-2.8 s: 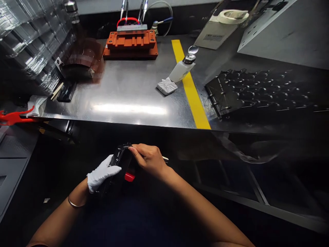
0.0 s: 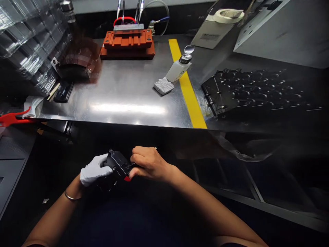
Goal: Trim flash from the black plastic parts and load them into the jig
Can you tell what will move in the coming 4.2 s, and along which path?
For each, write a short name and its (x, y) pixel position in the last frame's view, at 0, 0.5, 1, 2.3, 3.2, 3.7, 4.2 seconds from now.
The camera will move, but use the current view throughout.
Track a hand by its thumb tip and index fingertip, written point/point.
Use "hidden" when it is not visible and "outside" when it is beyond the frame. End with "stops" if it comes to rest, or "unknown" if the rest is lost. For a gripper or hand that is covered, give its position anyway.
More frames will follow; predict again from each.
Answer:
black plastic molded part: (115, 169) (118, 164) (108, 152) (110, 158) (110, 163) (110, 161) (114, 165)
thin trimming knife: (140, 158) (134, 156) (130, 155) (131, 154) (134, 175) (140, 163) (150, 155)
left hand: (114, 169)/(118, 161) (113, 169)/(117, 155) (105, 150)/(109, 148) (107, 154)/(113, 152) (110, 165)/(113, 157) (111, 159)/(115, 156) (105, 158)/(110, 163)
right hand: (128, 177)/(135, 166) (124, 170)/(125, 163) (127, 147)/(123, 150) (128, 157)/(126, 156) (124, 190)/(136, 184) (125, 173)/(137, 175) (136, 161)/(134, 144)

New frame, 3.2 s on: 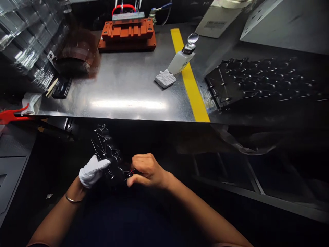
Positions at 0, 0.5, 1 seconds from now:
thin trimming knife: (135, 169) (141, 157) (151, 149)
left hand: (110, 160)/(114, 152) (111, 154)/(115, 151) (105, 153)/(110, 157)
right hand: (124, 184)/(137, 178) (125, 167)/(138, 169) (136, 155)/(134, 139)

